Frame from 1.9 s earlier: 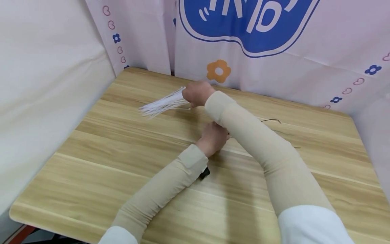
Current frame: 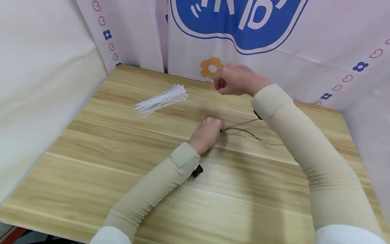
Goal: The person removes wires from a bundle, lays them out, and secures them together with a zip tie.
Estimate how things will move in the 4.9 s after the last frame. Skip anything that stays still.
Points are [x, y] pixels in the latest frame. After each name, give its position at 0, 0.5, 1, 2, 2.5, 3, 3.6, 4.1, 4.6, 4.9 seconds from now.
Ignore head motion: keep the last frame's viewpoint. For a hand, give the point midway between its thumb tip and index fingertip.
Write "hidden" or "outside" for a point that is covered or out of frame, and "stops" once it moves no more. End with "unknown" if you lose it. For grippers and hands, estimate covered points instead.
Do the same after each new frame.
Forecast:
bunch of thin colored wires: [236, 129] [240, 129] [241, 130] [243, 130] [242, 131] [240, 134] [244, 135] stops
white zip tie: [200, 96] [231, 106] [253, 132] [246, 150] [241, 146] [237, 139] [237, 136] [234, 138] stops
left hand: [213, 133] [215, 132] [214, 132] [217, 130] [216, 129] [216, 133] [228, 117] stops
right hand: [214, 91] [243, 103] [268, 131] [256, 172] [248, 167] [240, 158] [239, 161] stops

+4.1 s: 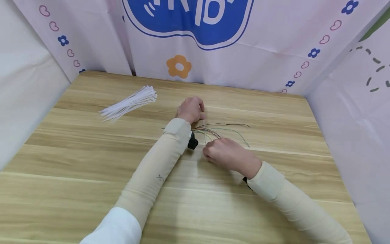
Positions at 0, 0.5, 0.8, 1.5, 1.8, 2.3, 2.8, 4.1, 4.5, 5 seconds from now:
left hand: [198, 115] [199, 116] [199, 114] [201, 114] [202, 115] [202, 117] [204, 120] stops
right hand: [205, 158] [206, 157] [206, 156] [204, 139] [205, 132] [204, 128] [205, 122] [202, 119] stops

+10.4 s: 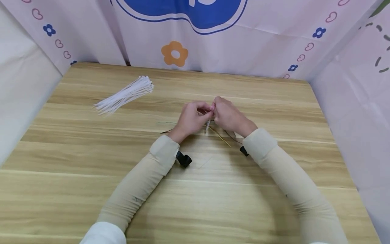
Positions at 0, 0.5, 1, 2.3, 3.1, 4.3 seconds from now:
white zip tie: [208, 123] [208, 122] [210, 120] [212, 113] stops
left hand: [209, 111] [207, 110] [207, 110] [205, 118] [207, 118] [206, 124]
right hand: [208, 110] [211, 108] [207, 106] [208, 101] [208, 111] [210, 108]

